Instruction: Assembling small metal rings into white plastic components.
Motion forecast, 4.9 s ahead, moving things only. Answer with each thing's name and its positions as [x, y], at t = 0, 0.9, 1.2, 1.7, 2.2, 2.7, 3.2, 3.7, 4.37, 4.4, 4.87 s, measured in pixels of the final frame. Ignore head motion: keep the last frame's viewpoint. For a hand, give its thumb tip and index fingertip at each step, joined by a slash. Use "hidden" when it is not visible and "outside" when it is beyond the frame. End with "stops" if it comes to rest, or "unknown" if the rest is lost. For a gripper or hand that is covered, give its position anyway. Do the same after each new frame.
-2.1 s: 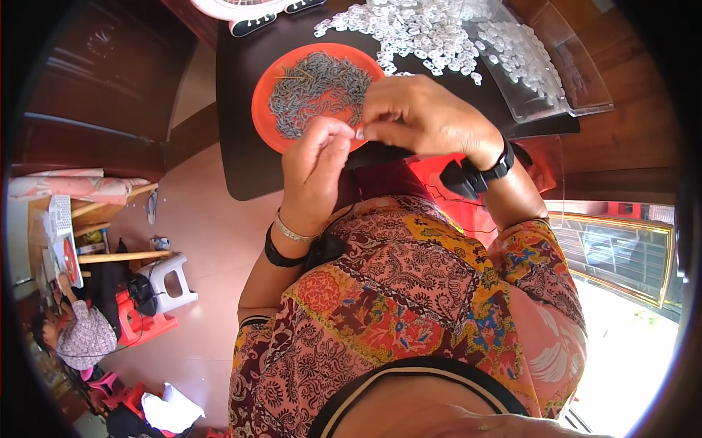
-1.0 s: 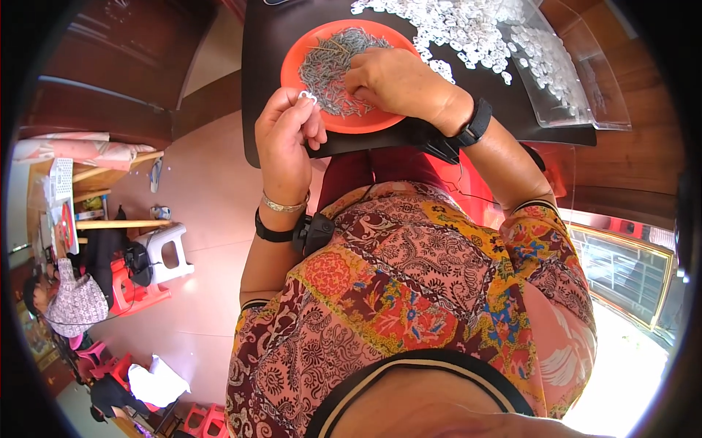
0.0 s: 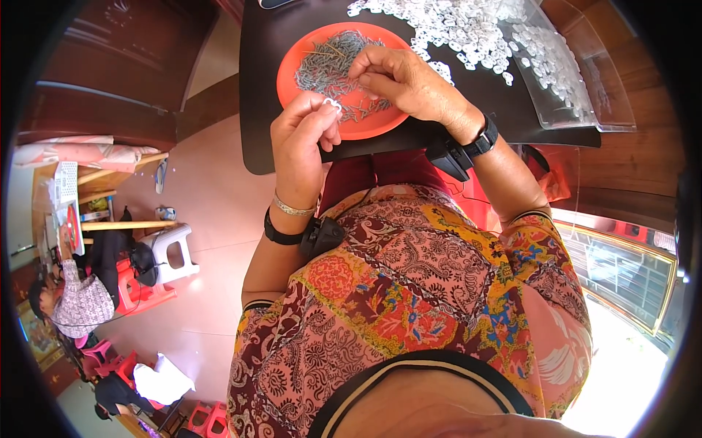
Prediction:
white plastic piece: [332, 105] [354, 105] [349, 102] [339, 90] [350, 96] [355, 104] [351, 98] [352, 101] [354, 114] [354, 114] [347, 114]
small metal pin: hidden hidden hidden hidden hidden hidden [356, 87] [355, 91] [354, 101] [354, 101] [353, 107]
left hand: [330, 107]/[336, 116] [351, 108]/[353, 112] [345, 105]/[352, 110] [336, 91]/[344, 99] [346, 95]/[349, 111] [351, 102]/[352, 120] [350, 99]/[354, 115] [349, 104]/[355, 119] [352, 115]/[359, 122] [352, 116]/[358, 124] [344, 117]/[344, 131]
right hand: [364, 83]/[357, 78] [355, 96]/[346, 89] [355, 102]/[350, 92] [365, 89]/[361, 76] [366, 91]/[356, 80] [367, 99]/[358, 91] [363, 91]/[353, 84] [364, 93]/[356, 86] [362, 108]/[356, 102] [362, 109]/[357, 102] [452, 37]/[453, 33]

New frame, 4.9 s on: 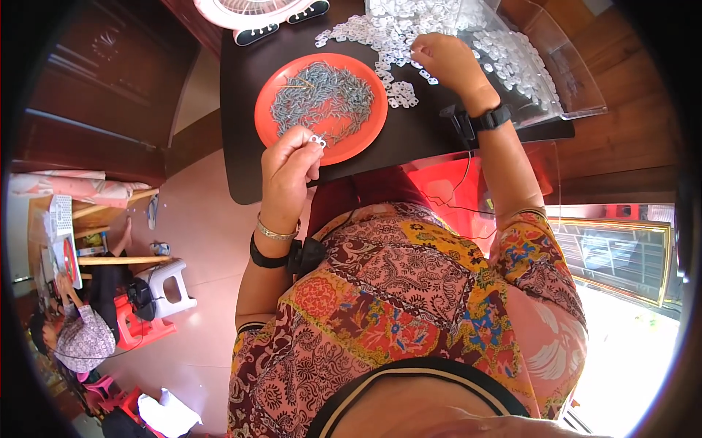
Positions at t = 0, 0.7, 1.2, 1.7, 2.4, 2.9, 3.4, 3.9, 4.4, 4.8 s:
white plastic piece: [318, 141] [321, 140] [324, 129] [321, 132] [326, 133] [324, 127] [322, 128] [322, 135] [325, 138] [330, 141]
white plastic piece: hidden [401, 59] [339, 106] [325, 120] [321, 127] [322, 121] [321, 124] [320, 129] [323, 133] [329, 136]
left hand: [316, 144]/[317, 158] [318, 142]/[321, 156] [319, 132]/[324, 147] [316, 135]/[323, 148] [319, 134]/[329, 147] [311, 129]/[327, 128] [310, 127]/[328, 133] [311, 130]/[327, 134] [310, 134]/[327, 135] [315, 135]/[327, 153]
right hand: [415, 54]/[416, 50] [408, 58]/[402, 51] [347, 102]/[331, 95] [331, 116]/[320, 113] [330, 122]/[321, 121] [331, 138]/[315, 117] [332, 138]/[315, 115] [335, 137]/[314, 118] [327, 153]/[314, 126] [330, 156]/[319, 129]

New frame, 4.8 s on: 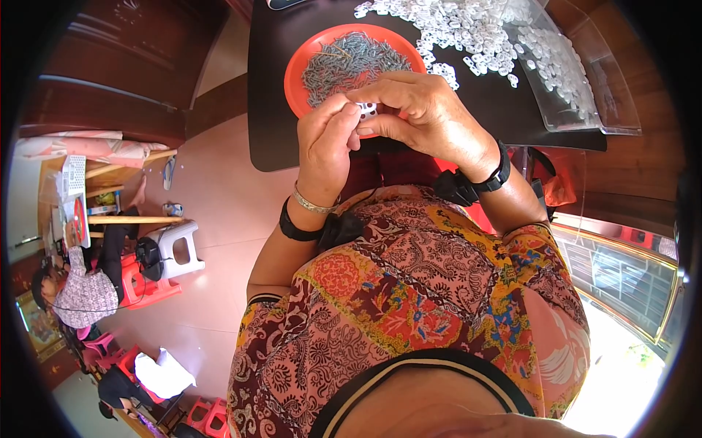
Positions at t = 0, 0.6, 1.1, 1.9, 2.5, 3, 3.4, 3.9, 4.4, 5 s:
white plastic piece: [366, 113] [386, 113] [403, 101] [414, 112] [411, 111] hidden hidden hidden hidden hidden
white plastic piece: [366, 107] [386, 107] [405, 95] [415, 110] [412, 109] hidden hidden hidden hidden hidden
white plastic piece: hidden hidden hidden hidden hidden hidden hidden [402, 76] [364, 85] [319, 99]
left hand: [351, 105]/[361, 125] [370, 104]/[377, 122] [387, 91]/[392, 105] [404, 103]/[398, 117] [398, 97]/[394, 118] [358, 85]/[369, 103] [332, 88]/[344, 104] [336, 96]/[356, 112] [331, 88]/[345, 101] [314, 98]/[323, 110]
right hand: [365, 128]/[357, 99] [384, 129]/[375, 100] [400, 119]/[404, 93] [409, 124]/[417, 107] [406, 122]/[412, 106] [570, 43]/[582, 25] [459, 60]/[463, 59] [412, 78]/[410, 75] [353, 103]/[347, 90] [372, 108]/[369, 107]

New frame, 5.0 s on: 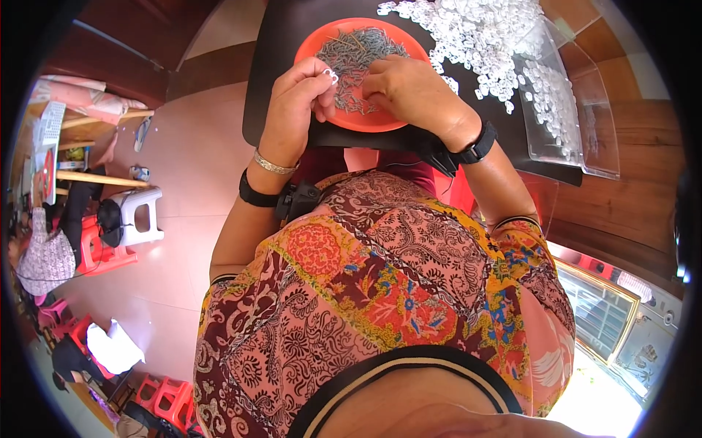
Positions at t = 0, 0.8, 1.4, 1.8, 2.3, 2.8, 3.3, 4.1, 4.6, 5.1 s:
white plastic piece: [330, 76] [367, 81] [368, 85] [367, 85] [362, 88] [359, 90] [362, 92] [364, 84] [358, 84] [359, 87]
white plastic piece: hidden hidden hidden hidden hidden hidden [464, 64] [376, 91] [365, 81] [370, 75]
left hand: [325, 73]/[331, 87] [363, 81]/[364, 95] [367, 84]/[366, 96] [367, 87]/[365, 99] [366, 95]/[360, 108] [352, 90]/[354, 102] [357, 93]/[355, 106] [356, 80]/[363, 94] [352, 82]/[360, 95] [354, 86]/[354, 101]
right hand: [374, 97]/[371, 95] [383, 70]/[373, 68] [378, 77]/[375, 83] [379, 79]/[375, 85] [369, 91]/[381, 96] [482, 72]/[486, 74] [468, 71]/[470, 68] [383, 86]/[377, 83] [377, 81]/[377, 79] [384, 74]/[376, 70]

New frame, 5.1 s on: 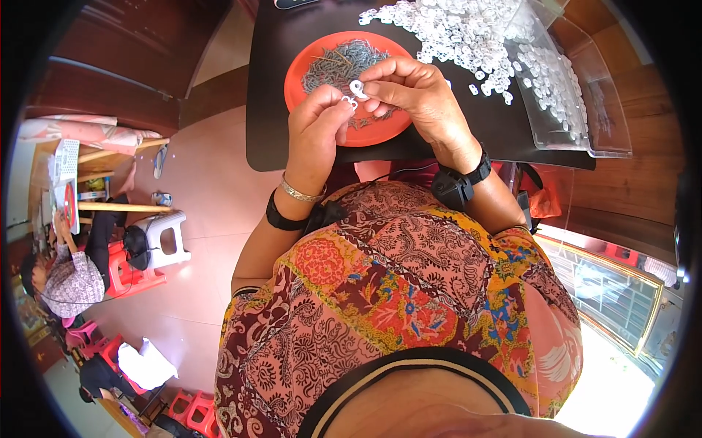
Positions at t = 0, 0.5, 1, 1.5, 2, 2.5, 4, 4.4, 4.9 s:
white plastic piece: [349, 102] [354, 103] [355, 102] [355, 104] [360, 107] [375, 100] hidden hidden hidden
white plastic piece: [358, 89] [353, 95] [354, 97] [355, 98] [360, 104] [374, 97] hidden hidden hidden
white plastic piece: hidden hidden hidden hidden hidden hidden [367, 112] [321, 103] [316, 104]
left hand: [344, 102]/[347, 116] [348, 104]/[351, 116] [343, 95]/[356, 106] [341, 97]/[357, 105] [344, 103]/[357, 122] [347, 103]/[365, 114] [361, 108]/[365, 119] [315, 103]/[325, 112] [312, 105]/[321, 115]
right hand: [371, 86]/[363, 83] [366, 97]/[359, 90] [357, 113]/[357, 99] [352, 114]/[351, 93] [353, 117]/[358, 104] [371, 111]/[373, 97] [366, 101]/[364, 98] [349, 93]/[344, 87] [381, 96]/[378, 93]

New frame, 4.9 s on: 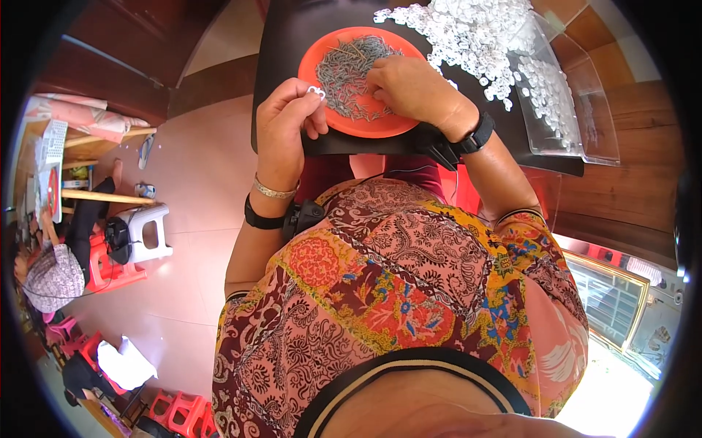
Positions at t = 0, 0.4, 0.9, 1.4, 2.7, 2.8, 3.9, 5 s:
white plastic piece: [317, 93] [338, 89] [368, 86] [367, 90] [364, 99] [364, 100] [369, 91] [364, 96]
small metal pin: hidden hidden [374, 77] [373, 83] [370, 95] [371, 96] hidden hidden
left hand: [313, 94]/[321, 105] [336, 89]/[340, 104] [368, 88]/[366, 101] [366, 92]/[364, 105] [359, 101]/[359, 115] [358, 101]/[359, 116] [364, 92]/[368, 108] [362, 98]/[363, 112]
right hand: [379, 93]/[377, 89] [379, 82]/[376, 75] [382, 71]/[375, 76] [380, 81]/[374, 87] [472, 75]/[478, 76] [471, 74]/[477, 75] [395, 83]/[381, 73] [386, 83]/[374, 75]

